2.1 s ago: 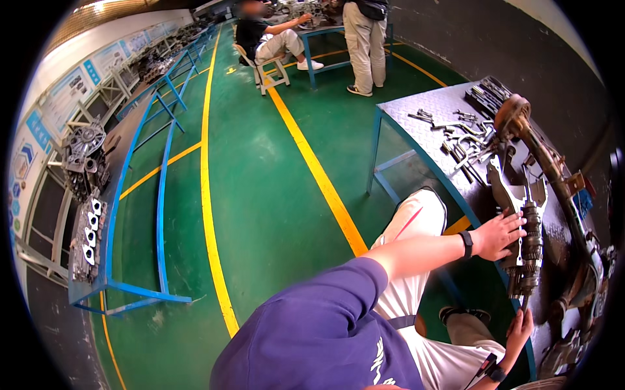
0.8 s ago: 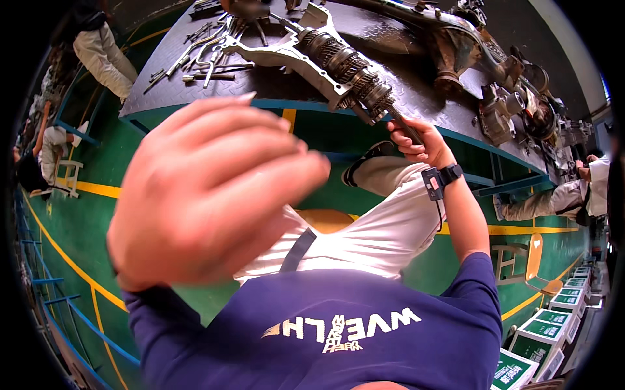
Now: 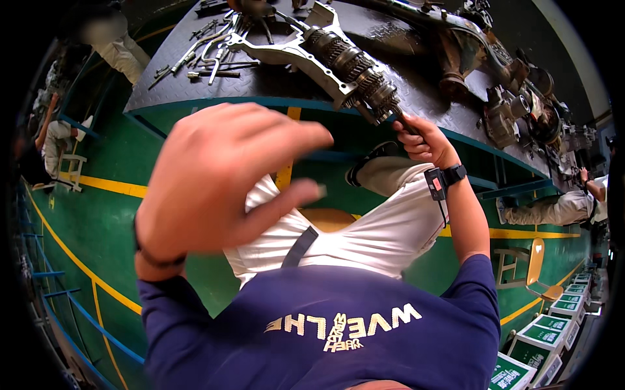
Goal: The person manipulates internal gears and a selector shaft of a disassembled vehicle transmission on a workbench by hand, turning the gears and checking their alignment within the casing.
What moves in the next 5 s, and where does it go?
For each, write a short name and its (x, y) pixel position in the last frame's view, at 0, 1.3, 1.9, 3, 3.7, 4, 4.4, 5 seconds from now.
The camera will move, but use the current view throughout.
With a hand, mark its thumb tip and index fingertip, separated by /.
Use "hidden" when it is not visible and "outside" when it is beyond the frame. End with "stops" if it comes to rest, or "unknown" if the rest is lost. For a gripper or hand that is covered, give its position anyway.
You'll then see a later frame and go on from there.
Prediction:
left hand: (292, 189)/(313, 135) (340, 91)/(346, 61) (312, 91)/(312, 80) (312, 102)/(313, 94) (319, 106)/(318, 97) (318, 108)/(317, 98) (320, 110)/(320, 100) (321, 114)/(320, 104)
right hand: (407, 113)/(403, 129) (402, 112)/(400, 127) (398, 119)/(407, 116) (417, 120)/(400, 136) (401, 126)/(404, 123) (406, 127)/(410, 121) (390, 124)/(391, 122) (389, 109)/(377, 121)

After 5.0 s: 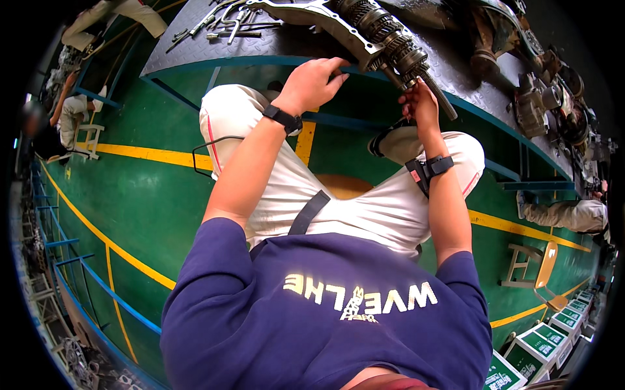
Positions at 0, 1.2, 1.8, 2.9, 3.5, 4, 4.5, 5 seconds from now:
steel transmission gear shaft: (383, 29) (388, 37) stops
left hand: (346, 76)/(345, 67) (345, 81)/(347, 70) (344, 84)/(347, 72) (348, 86)/(351, 74) stops
right hand: (419, 79)/(406, 90) (407, 87)/(411, 86) (406, 84)/(414, 86) (447, 98)/(433, 108) (450, 102)/(435, 106) stops

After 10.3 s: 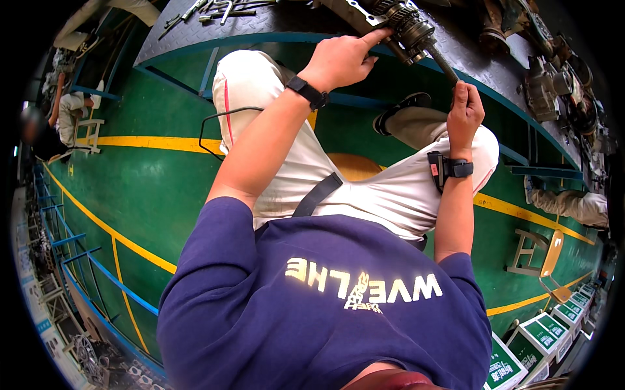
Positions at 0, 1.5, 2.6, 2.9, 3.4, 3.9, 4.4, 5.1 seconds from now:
left hand: (369, 59)/(387, 32) (374, 51)/(388, 31) (374, 52)/(388, 31) (375, 52)/(389, 30) (375, 53)/(386, 33) (375, 54)/(386, 35) (375, 53)/(387, 34) (391, 15)/(404, 1)
right hand: (459, 83)/(453, 89) (456, 83)/(451, 90) (460, 83)/(451, 93) (457, 83)/(452, 90) (461, 82)/(451, 95) (463, 82)/(454, 99) (458, 84)/(451, 90) (435, 58)/(448, 44)

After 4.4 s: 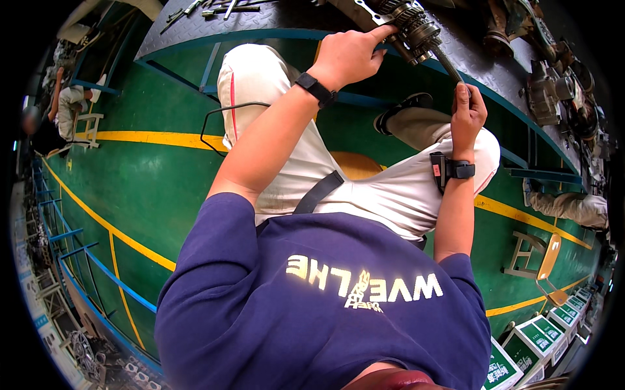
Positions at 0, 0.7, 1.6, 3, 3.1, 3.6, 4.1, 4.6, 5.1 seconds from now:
steel transmission gear shaft: (402, 13) (409, 18) (420, 35) (422, 33) (420, 34) (415, 31) (416, 32) (432, 46) (408, 29)
left hand: (379, 51)/(392, 32) (398, 13)/(411, 0) (402, 24)/(407, 20) (417, 18)/(423, 19) (417, 18)/(424, 19) (413, 2)/(422, 7) (416, 7)/(422, 11) (406, 22)/(419, 12) (372, 80)/(393, 40)
right hand: (462, 85)/(455, 91) (439, 58)/(453, 45) (424, 63)/(438, 37) (423, 63)/(439, 48) (424, 64)/(440, 46) (439, 62)/(446, 57) (438, 62)/(446, 57) (438, 59)/(443, 66) (446, 82)/(449, 73)

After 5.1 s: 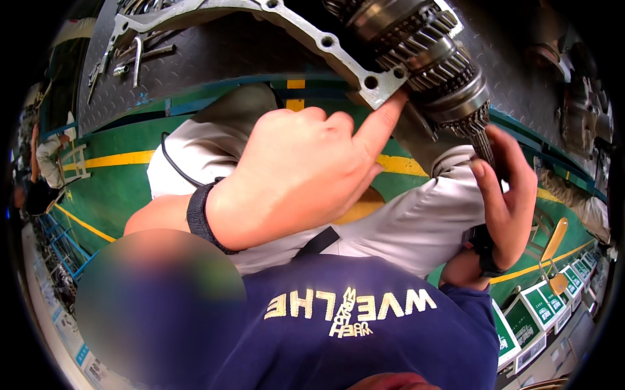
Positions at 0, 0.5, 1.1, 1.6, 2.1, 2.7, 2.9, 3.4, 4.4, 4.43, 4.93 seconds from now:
steel transmission gear shaft: (420, 44) (430, 41) (426, 39) (427, 39) (429, 39) (429, 39) (429, 39) (426, 38) (424, 35) (425, 37) (407, 28)
left hand: (357, 167)/(394, 91) (363, 161)/(394, 96) (364, 158)/(390, 93) (368, 153)/(391, 95) (365, 146)/(381, 102) (367, 150)/(386, 98) (365, 146)/(383, 98) (366, 144)/(384, 99) (367, 146)/(381, 100) (367, 150)/(387, 100) (340, 171)/(405, 91)
right hand: (472, 164)/(479, 138) (485, 162)/(477, 158) (498, 156)/(470, 167) (486, 152)/(478, 140) (470, 138)/(478, 123) (477, 125)/(461, 120) (484, 123)/(462, 135) (483, 120)/(461, 137) (476, 121)/(456, 126) (475, 122)/(456, 125) (485, 145)/(467, 142)

